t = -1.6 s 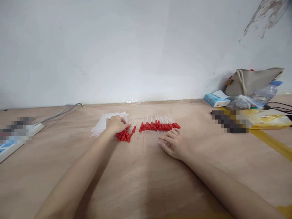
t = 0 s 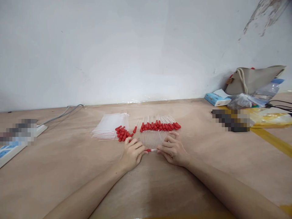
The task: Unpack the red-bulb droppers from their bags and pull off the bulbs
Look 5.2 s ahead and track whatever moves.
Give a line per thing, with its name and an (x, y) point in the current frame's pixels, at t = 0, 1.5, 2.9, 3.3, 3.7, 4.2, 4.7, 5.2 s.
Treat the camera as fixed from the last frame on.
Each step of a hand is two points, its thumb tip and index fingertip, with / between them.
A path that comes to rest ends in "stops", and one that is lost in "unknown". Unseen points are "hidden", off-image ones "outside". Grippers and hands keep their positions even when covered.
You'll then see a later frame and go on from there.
red rubber bulb: (148, 150) (123, 125) hidden hidden hidden hidden hidden hidden
red rubber bulb: (135, 130) (135, 130) (145, 149) (148, 151) (149, 153) (150, 155) (149, 156) (138, 147)
clear dropper tube: (138, 122) (138, 122) (156, 149) (158, 151) (159, 154) (159, 154) (159, 155) (165, 142)
left hand: (147, 150)/(148, 150) (128, 125)/(126, 126) (144, 149)/(143, 150) (147, 152)/(149, 149) (146, 153)/(148, 154) (145, 155)/(148, 155) (145, 156)/(148, 157) (134, 149)/(138, 146)
right hand: (159, 150)/(158, 150) (172, 139)/(169, 135) (161, 148)/(158, 138) (157, 153)/(154, 151) (158, 154)/(154, 152) (159, 154)/(155, 153) (160, 155)/(154, 155) (165, 143)/(160, 139)

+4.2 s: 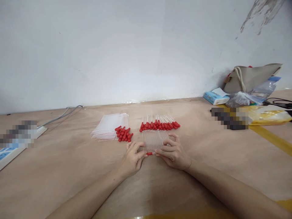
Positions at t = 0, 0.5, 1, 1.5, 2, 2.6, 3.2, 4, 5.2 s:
red rubber bulb: (149, 154) (149, 155) (138, 147) (135, 141) (119, 123) hidden hidden hidden hidden
clear dropper tube: (158, 153) (158, 155) (164, 142) (160, 140) hidden hidden hidden hidden hidden
red rubber bulb: hidden hidden (141, 129) (141, 129) (141, 129) (141, 129) (142, 128) (148, 144) (147, 151)
clear dropper tube: hidden hidden hidden hidden hidden hidden (143, 121) (157, 144) (155, 151)
left hand: (145, 154)/(147, 155) (144, 156)/(147, 156) (134, 148)/(138, 146) (132, 146)/(133, 141) (118, 124)/(117, 125) (122, 123)/(121, 125) (141, 123)/(139, 128) (144, 147)/(145, 146) (144, 150)/(145, 152)
right hand: (159, 153)/(155, 153) (160, 154)/(154, 155) (164, 142)/(160, 139) (161, 139)/(157, 141) (154, 147)/(155, 142) (166, 136)/(164, 135) (169, 132)/(167, 132) (157, 145)/(153, 142) (162, 148)/(155, 150)

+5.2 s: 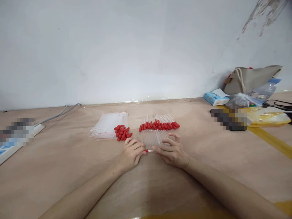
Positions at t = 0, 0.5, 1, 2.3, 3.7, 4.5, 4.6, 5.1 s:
red rubber bulb: (146, 151) (130, 129) (122, 124) hidden hidden hidden hidden hidden
clear dropper tube: (154, 151) (159, 134) (155, 141) hidden hidden hidden hidden hidden
red rubber bulb: hidden (140, 128) (140, 128) (138, 130) (123, 136) hidden hidden hidden
clear dropper tube: hidden hidden hidden (145, 122) (167, 134) (161, 142) (161, 142) hidden
left hand: (143, 150)/(144, 152) (127, 132)/(130, 126) (123, 124)/(120, 125) (136, 133)/(135, 133) (120, 141)/(123, 135) (133, 127)/(131, 129) (136, 126)/(134, 128) (137, 124)/(135, 126)
right hand: (161, 149)/(154, 150) (162, 136)/(158, 134) (152, 145)/(154, 140) (165, 136)/(164, 127) (169, 135)/(166, 133) (162, 142)/(161, 138) (161, 144)/(161, 139) (165, 137)/(163, 134)

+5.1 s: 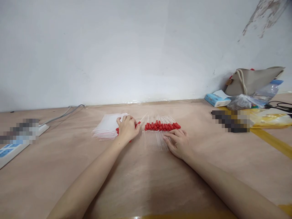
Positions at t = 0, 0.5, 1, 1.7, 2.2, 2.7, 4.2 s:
red rubber bulb: (139, 123) (146, 146) (148, 150) (137, 145) (127, 127) hidden hidden
clear dropper tube: (144, 117) (156, 146) (156, 150) (168, 139) (167, 139) (164, 141) hidden
red rubber bulb: hidden hidden hidden hidden hidden (146, 127) (146, 145)
left hand: (138, 124)/(136, 127) (145, 147)/(144, 147) (147, 151)/(148, 150) (135, 148)/(139, 145) (127, 130)/(127, 127) (132, 131)/(130, 130) (143, 146)/(143, 145)
right hand: (166, 138)/(165, 134) (160, 148)/(157, 143) (158, 150)/(156, 149) (168, 139)/(164, 136) (169, 139)/(166, 136) (164, 142)/(165, 136) (157, 146)/(154, 141)

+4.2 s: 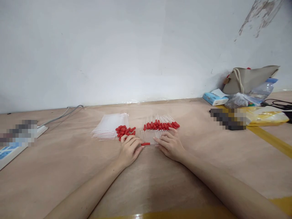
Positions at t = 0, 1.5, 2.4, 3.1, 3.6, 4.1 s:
red rubber bulb: (146, 144) (124, 121) hidden hidden hidden hidden
clear dropper tube: (156, 144) (165, 135) hidden hidden hidden hidden
red rubber bulb: hidden (145, 128) hidden (149, 135) (148, 146) (148, 150)
clear dropper tube: hidden hidden hidden (157, 128) (158, 146) (157, 150)
left hand: (143, 145)/(143, 144) (124, 123)/(124, 118) (155, 123)/(152, 124) (145, 138)/(145, 138) (144, 148)/(145, 148) (148, 150)/(147, 151)
right hand: (157, 145)/(153, 140) (167, 134)/(164, 134) (172, 129)/(170, 133) (167, 136)/(169, 122) (158, 147)/(155, 144) (158, 150)/(154, 149)

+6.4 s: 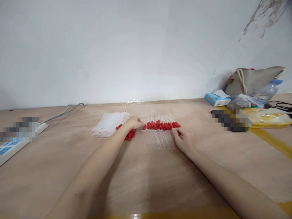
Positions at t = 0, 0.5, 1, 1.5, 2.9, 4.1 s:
red rubber bulb: (145, 127) (139, 125) (144, 143) (149, 146) (139, 138) hidden
clear dropper tube: (145, 120) (143, 118) (156, 143) (157, 146) (167, 139) hidden
red-bulb dropper: hidden hidden hidden (176, 124) (176, 124) (184, 131)
right hand: (174, 129)/(173, 134) (173, 129)/(173, 135) (162, 144)/(160, 134) (159, 146)/(157, 145) (166, 138)/(167, 137) (182, 131)/(180, 131)

